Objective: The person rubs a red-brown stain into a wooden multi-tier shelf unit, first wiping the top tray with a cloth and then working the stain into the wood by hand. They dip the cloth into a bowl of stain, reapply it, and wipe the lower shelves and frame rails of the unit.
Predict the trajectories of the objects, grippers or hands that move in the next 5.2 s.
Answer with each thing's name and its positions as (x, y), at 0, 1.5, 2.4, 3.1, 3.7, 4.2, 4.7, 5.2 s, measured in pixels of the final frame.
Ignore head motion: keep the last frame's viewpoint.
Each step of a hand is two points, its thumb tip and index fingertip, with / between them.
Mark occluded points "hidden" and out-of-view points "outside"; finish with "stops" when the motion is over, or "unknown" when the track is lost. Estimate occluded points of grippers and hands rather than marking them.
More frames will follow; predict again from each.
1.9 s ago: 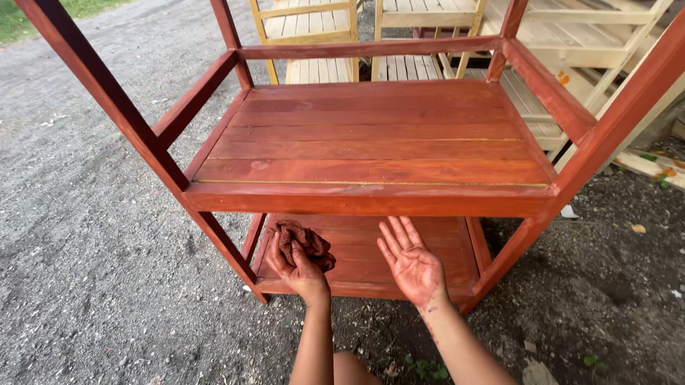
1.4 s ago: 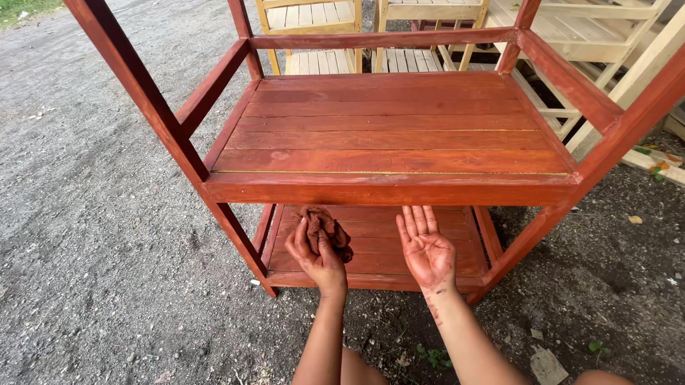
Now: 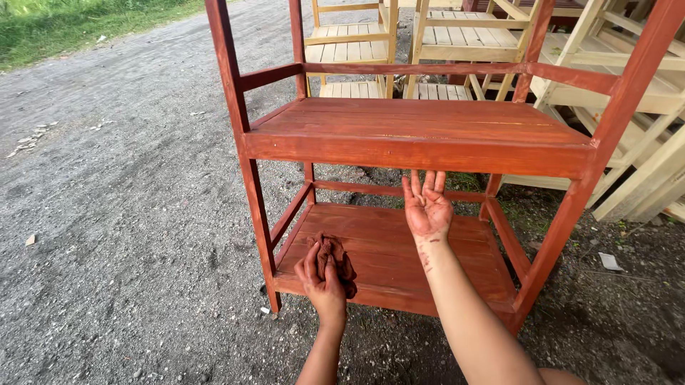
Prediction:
red-brown stained cloth: (333, 264) (370, 205) (334, 80) (542, 93) (335, 80) (263, 80) (441, 90) (518, 135)
red-stained wooden shelf unit: (412, 155) (395, 133) stops
left hand: (328, 258)/(317, 241) (343, 188)/(356, 175) (340, 68)/(333, 60) (575, 100)/(568, 75) (343, 88)/(340, 61) (263, 64)/(259, 59) (467, 89)/(454, 57) (529, 92)/(539, 83)
right hand: (426, 183)/(443, 152) (434, 158)/(421, 143) (486, 125)/(478, 107) (546, 140)/(526, 128) (495, 157)/(485, 137) (472, 175)/(460, 163) (530, 197)/(522, 169) (578, 229)/(568, 196)

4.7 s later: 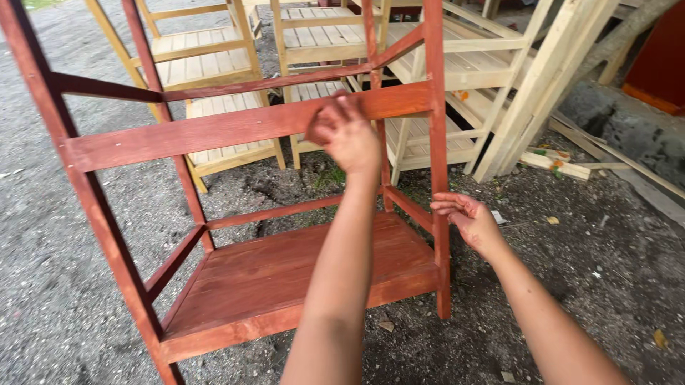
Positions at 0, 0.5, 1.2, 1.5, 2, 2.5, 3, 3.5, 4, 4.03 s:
red-brown stained cloth: (330, 121) (415, 158) (428, 181) (428, 249) (437, 238) (438, 315) (461, 317) (392, 284) stops
left hand: (355, 116)/(334, 86) (415, 118)/(420, 106) (439, 177)/(424, 143) (436, 245)/(426, 219) (439, 195)/(433, 189) (447, 280)/(456, 274) (441, 253)/(436, 249) (392, 233)/(387, 223) (439, 284)/(432, 266) (436, 283)/(429, 267)
right hand: (439, 210)/(425, 186) (483, 231)/(468, 203) (511, 232)/(495, 208) (485, 232)/(467, 210) (491, 241)/(471, 221) (461, 242)/(443, 223) (481, 253)/(464, 236) (488, 259)/(469, 243) (465, 269)/(448, 254) (460, 271)/(443, 256)

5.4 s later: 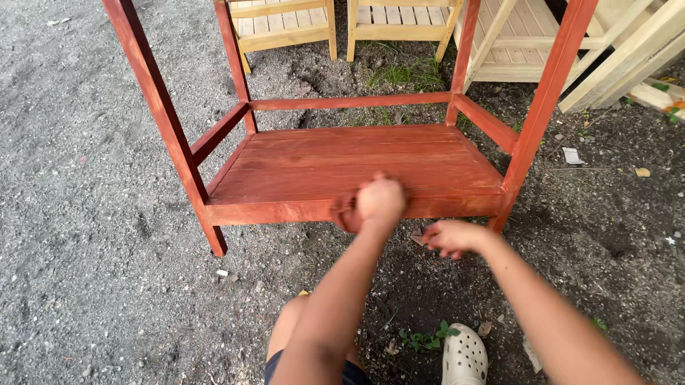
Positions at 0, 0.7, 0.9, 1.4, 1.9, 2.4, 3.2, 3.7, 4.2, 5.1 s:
red-brown stained cloth: (349, 210) (408, 109) (406, 93) (404, 58) (294, 98) (308, 123) (368, 124) (278, 121) (289, 139) (269, 111)
left hand: (400, 188)/(392, 190) (424, 89)/(421, 67) (391, 68)/(364, 76) (417, 78)/(388, 30) (306, 97)/(290, 85) (330, 123)/(316, 114) (377, 119)/(372, 116) (292, 110)/(286, 108) (305, 149)/(307, 154) (273, 92)/(254, 92)
right hand: (415, 247)/(412, 248) (416, 136)/(408, 116) (419, 86)/(414, 72) (421, 35)/(403, 35) (416, 158)/(419, 156) (426, 163)/(431, 162) (428, 164)/(431, 163) (401, 152)/(402, 151) (395, 156)/(392, 155) (389, 147)/(385, 147)

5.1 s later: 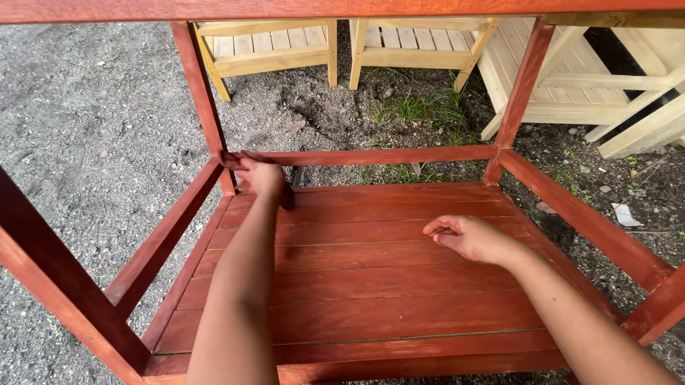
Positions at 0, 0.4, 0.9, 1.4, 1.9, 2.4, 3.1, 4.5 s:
red-brown stained cloth: (260, 178) (285, 174) (343, 171) (314, 166) (505, 176) (288, 154) (508, 168) (419, 179)
left hand: (266, 153)/(238, 151) (260, 150)/(233, 152) (328, 137)/(331, 137) (287, 126)/(299, 127) (493, 141)/(509, 133) (251, 141)/(268, 132) (501, 138)/(517, 127) (419, 138)/(439, 151)
right hand: (432, 238)/(423, 234) (435, 233)/(424, 228) (436, 242)/(424, 235) (477, 258)/(465, 250) (521, 267)/(510, 249) (495, 265)/(482, 246) (513, 274)/(509, 258) (542, 312)/(522, 286)

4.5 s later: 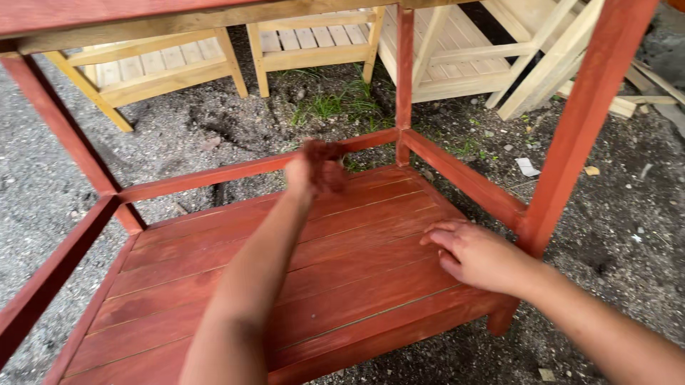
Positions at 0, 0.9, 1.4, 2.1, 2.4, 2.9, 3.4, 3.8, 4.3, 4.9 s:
red-brown stained cloth: (323, 166) (464, 226) (397, 171) (434, 204) (473, 240) (359, 252) (6, 313) (57, 268) (103, 205) (69, 251)
left hand: (314, 127)/(334, 136) (474, 190)/(476, 198) (400, 135)/(410, 135) (442, 170)/(454, 173) (497, 211)/(493, 223) (382, 240)/(384, 241) (76, 319)/(69, 311) (97, 249)/(79, 242) (119, 182)/(97, 177) (98, 233)/(90, 232)
right hand: (443, 259)/(425, 241) (463, 295)/(439, 272) (467, 305)/(440, 281) (453, 298)/(433, 282) (447, 322)/(427, 301) (368, 338)/(349, 324) (291, 271)/(273, 266) (288, 248)/(275, 243) (316, 239)/(300, 233) (316, 242)/(300, 239)

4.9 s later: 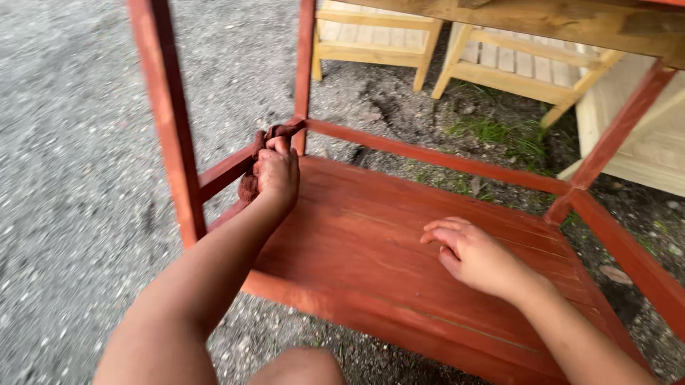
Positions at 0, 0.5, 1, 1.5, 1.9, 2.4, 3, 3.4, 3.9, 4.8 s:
red-brown stained cloth: (262, 155) (216, 177) (207, 185) (293, 235) (397, 173) (494, 246) (281, 163) (440, 213) (303, 155) (555, 243)
left hand: (284, 153)/(279, 149) (236, 200)/(230, 188) (226, 245)/(216, 213) (299, 236)/(298, 224) (411, 177)/(403, 169) (520, 269)/(519, 261) (310, 157)/(306, 148) (463, 227)/(459, 217) (323, 161)/(319, 150) (593, 261)/(590, 249)
right hand: (442, 253)/(429, 242) (423, 248)/(408, 239) (444, 242)/(430, 231) (485, 241)/(469, 225) (507, 300)/(515, 284) (489, 321)/(517, 326) (458, 311)/(481, 298) (437, 299)/(458, 267) (434, 302)/(456, 265) (495, 364)/(518, 335)

